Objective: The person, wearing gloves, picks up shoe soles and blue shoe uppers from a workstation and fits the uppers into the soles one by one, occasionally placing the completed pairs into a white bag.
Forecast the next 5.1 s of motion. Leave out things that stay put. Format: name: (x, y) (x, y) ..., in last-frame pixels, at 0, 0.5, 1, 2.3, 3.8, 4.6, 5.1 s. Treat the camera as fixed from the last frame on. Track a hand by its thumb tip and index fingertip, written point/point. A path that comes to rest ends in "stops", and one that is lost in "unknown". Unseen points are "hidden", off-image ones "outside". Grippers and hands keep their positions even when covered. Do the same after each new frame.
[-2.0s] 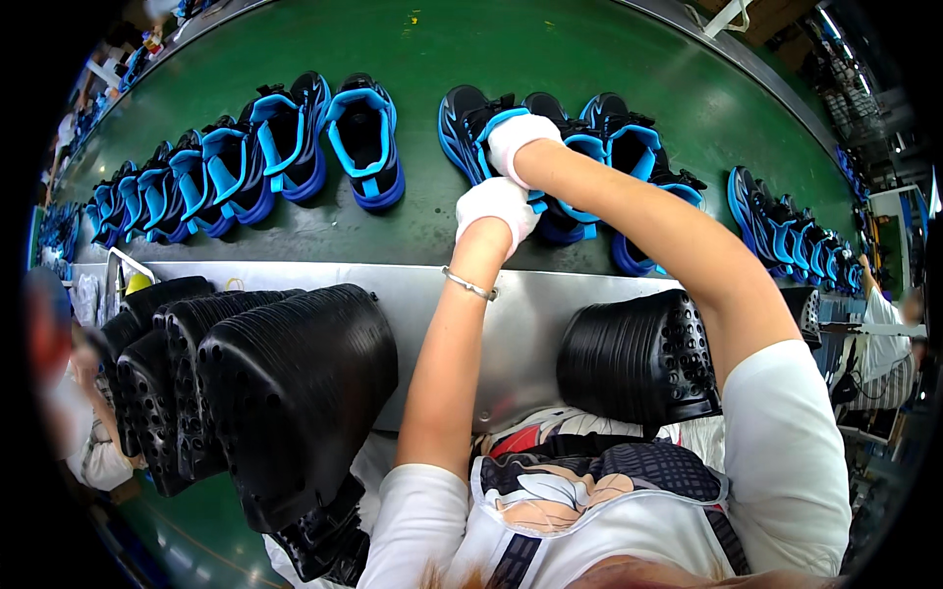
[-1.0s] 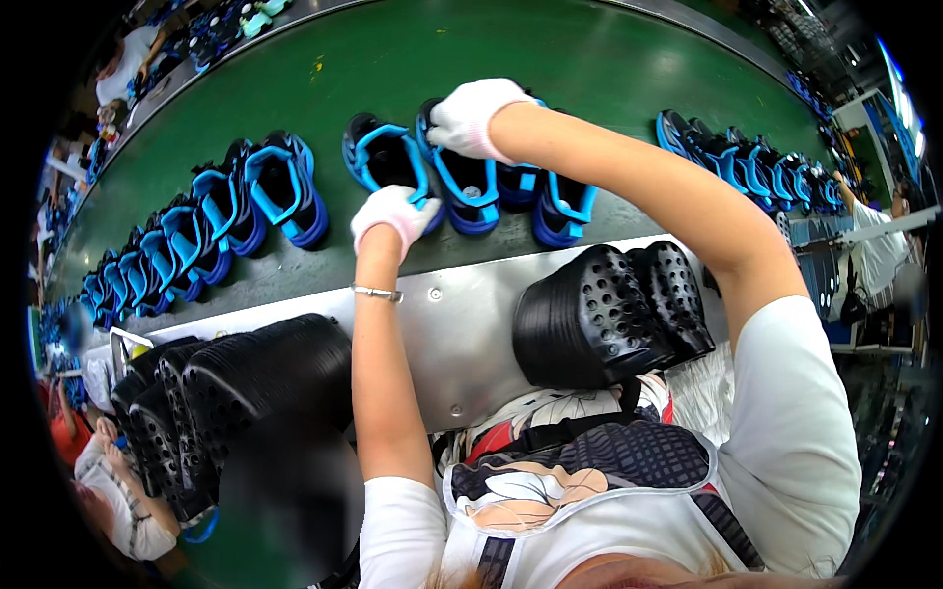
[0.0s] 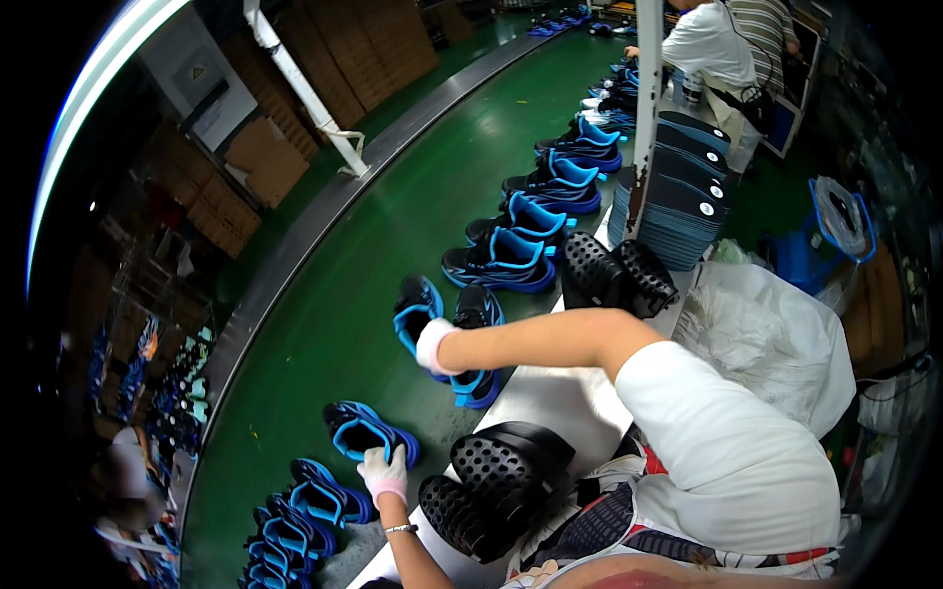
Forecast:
black and blue sneaker: (370, 434) (367, 439) (369, 436) (373, 447) (369, 451) (357, 462) (347, 471)
black and blue sneaker: (420, 321) (410, 336) (426, 342) (410, 360) stops
black perforated shoe insert: hidden hidden hidden (497, 464) (493, 454) (371, 505) (346, 494)
left hand: (402, 448)/(391, 453) (399, 453)/(385, 457) (402, 449)/(390, 452) (404, 466)/(380, 452) (393, 464)/(376, 456) (323, 524)/(349, 470) (343, 499)/(349, 471)
right hand: (445, 367)/(442, 360) (437, 360)/(434, 360) (457, 326)/(458, 328) (532, 506)/(508, 479) (528, 496)/(512, 467) (414, 529)/(391, 502) (392, 500)/(396, 468)

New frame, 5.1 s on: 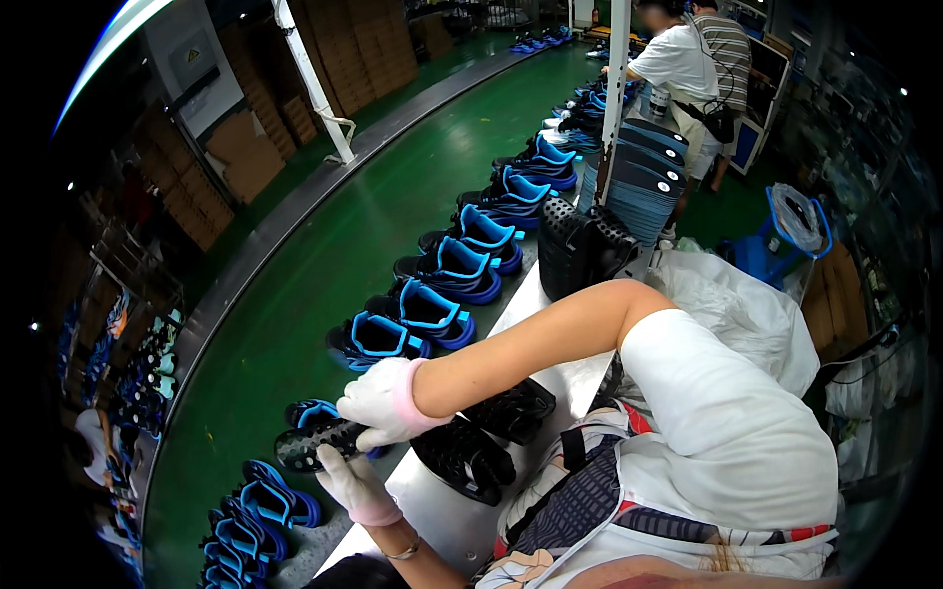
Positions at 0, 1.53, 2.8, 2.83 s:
black and blue sneaker: (321, 421) (331, 436) (303, 460) (303, 461)
black perforated shoe insert: (320, 443) (351, 419) (320, 449) (320, 448)
left hand: (317, 451)/(322, 424) (371, 439)/(365, 441) (363, 446)/(350, 438) (364, 447)/(351, 439)
right hand: (370, 446)/(374, 413) (376, 418)/(389, 391) (316, 443)/(326, 413) (316, 445)/(325, 416)

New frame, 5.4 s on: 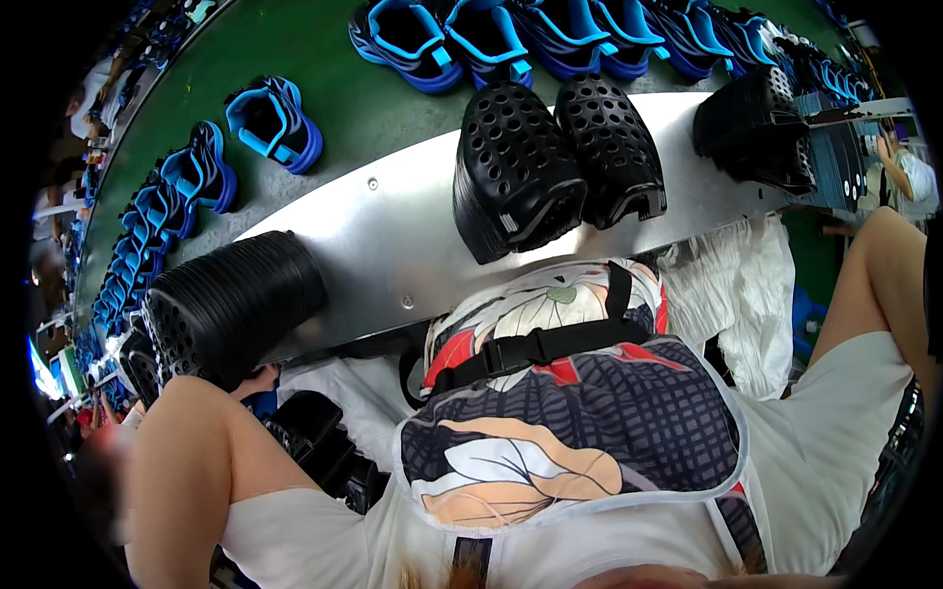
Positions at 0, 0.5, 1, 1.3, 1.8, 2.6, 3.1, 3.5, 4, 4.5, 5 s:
black and blue sneaker: (405, 44) (405, 44) (405, 44) (405, 44) (392, 60) (354, 46) (354, 46) (354, 46) (334, 63) (326, 67) (326, 79)
black perforated shoe insert: (522, 159) (522, 159) (522, 159) (488, 170) (506, 161) (318, 96) (314, 111) (380, 54) (400, 54) hidden hidden

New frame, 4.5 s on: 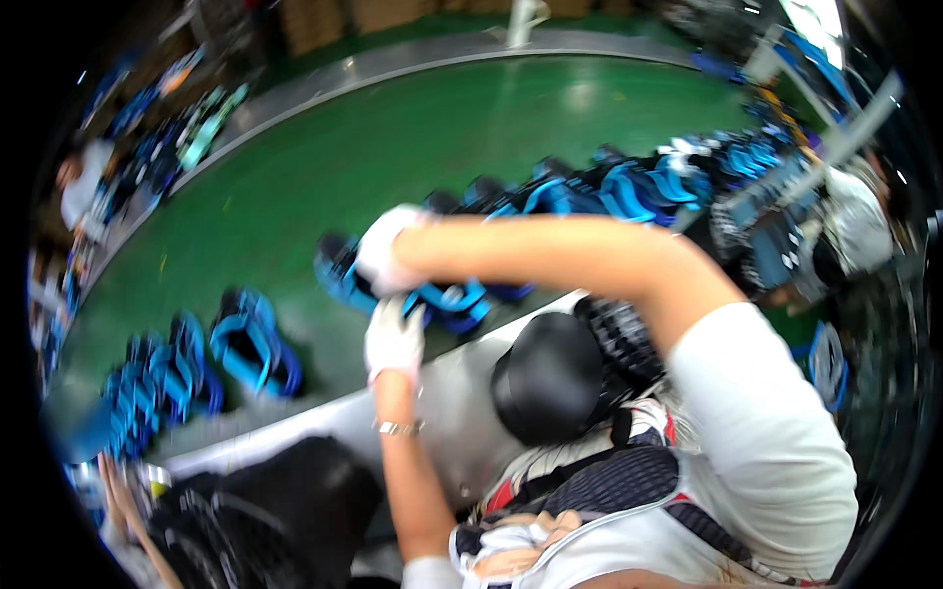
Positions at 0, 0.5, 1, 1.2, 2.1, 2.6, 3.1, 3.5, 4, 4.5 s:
black and blue sneaker: (358, 275) (345, 283) (346, 281) (341, 285) (331, 299) (307, 308) stops
black and blue sneaker: (442, 294) (442, 294) (442, 294) (442, 294) (442, 294) (449, 300) (436, 296) (415, 300) (402, 295) (369, 290)
black perforated shoe insert: (620, 336) (620, 336) (620, 336) (620, 336) (620, 336) (620, 336) (620, 336) (622, 330) (607, 328) (499, 336)
left hand: (421, 309)/(405, 297) (414, 322)/(393, 311) (412, 318)/(392, 311) (404, 325)/(387, 316) (373, 329)/(347, 320) (420, 330)/(400, 312) (437, 337)/(424, 323) (441, 343)/(427, 329) (425, 342)/(414, 328) (444, 354)/(487, 294)
right hand: (392, 290)/(398, 274) (337, 300)/(337, 285) (340, 296)/(335, 285) (336, 301)/(328, 290) (564, 325)/(560, 314) (687, 358)/(678, 340) (648, 376)/(638, 339) (665, 372)/(658, 339) (640, 379)/(641, 350) (627, 384)/(621, 339)

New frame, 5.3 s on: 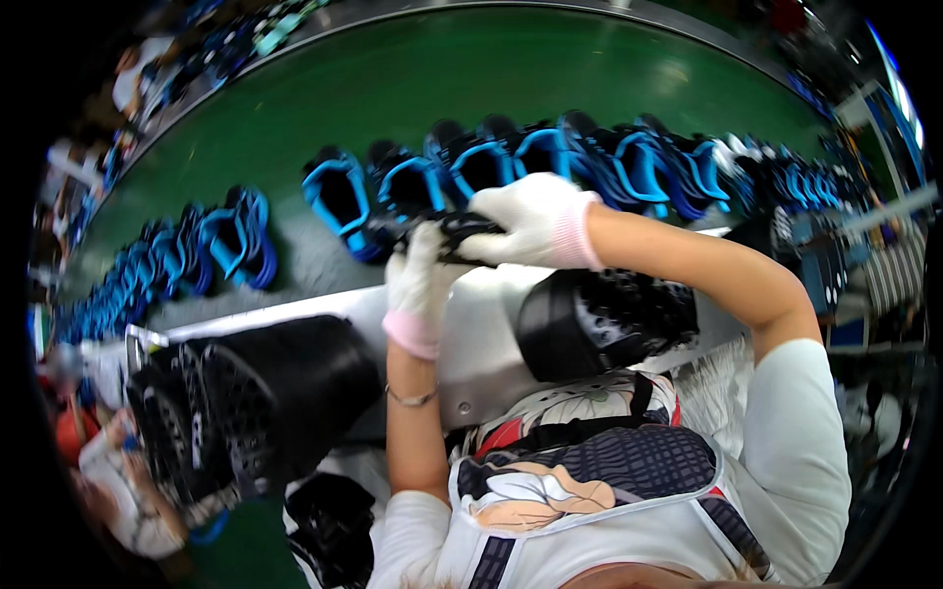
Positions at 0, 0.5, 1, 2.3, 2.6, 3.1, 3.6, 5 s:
black and blue sneaker: (410, 184) (404, 182) (397, 190) (390, 191) (366, 200) stops
black and blue sneaker: (471, 162) (471, 162) (471, 162) (471, 162) (446, 180) (478, 181) (529, 160) (453, 180)
black perforated shoe insert: (435, 236) (429, 188) hidden hidden hidden hidden hidden hidden
black perforated shoe insert: (640, 311) (640, 311) (640, 311) (640, 311) (640, 311) (662, 296) (568, 267) hidden
left hand: (441, 229)/(450, 222) (456, 223)/(448, 211) (464, 234)/(444, 231) (409, 215)/(385, 193) (490, 215)/(465, 201) (508, 222)/(475, 197) (480, 210)/(557, 184) (513, 228)/(494, 227)
right hand: (470, 250)/(502, 230) (439, 183)/(478, 169) (397, 208)/(417, 194) (648, 241)/(636, 220) (690, 341)/(690, 302) (688, 341)/(697, 308) (651, 307)/(642, 257) (461, 187)/(464, 184)

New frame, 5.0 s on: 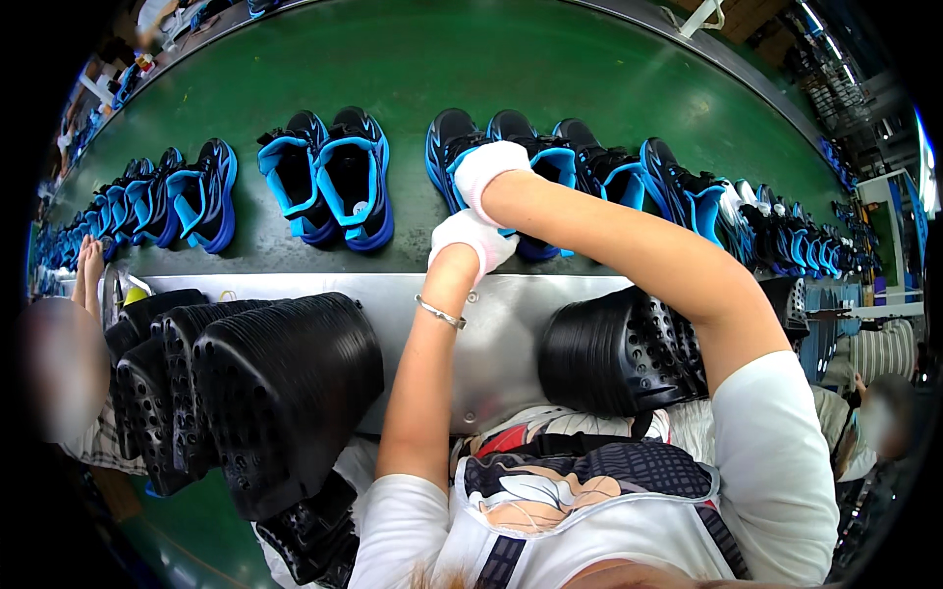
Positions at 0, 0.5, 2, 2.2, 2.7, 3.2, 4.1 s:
black and blue sneaker: (463, 169) (457, 166) (413, 168) stops
black and blue sneaker: (533, 169) (533, 169) (537, 183) (531, 184) (537, 189) (631, 208) (518, 175)
black perforated shoe insert: hidden hidden (710, 336) (706, 334) (716, 338) (633, 312) (557, 205)
left hand: (516, 234)/(495, 226) (510, 230)/(489, 232) (558, 231)/(544, 204) (551, 241)/(534, 200) (553, 238)/(523, 200) (627, 295)/(643, 239) (559, 250)/(543, 223)
right hand: (470, 180)/(473, 175) (471, 186)/(470, 180) (713, 382)/(724, 352) (711, 381)/(724, 353) (731, 378)/(744, 345) (693, 361)/(694, 316) (587, 223)/(616, 212)

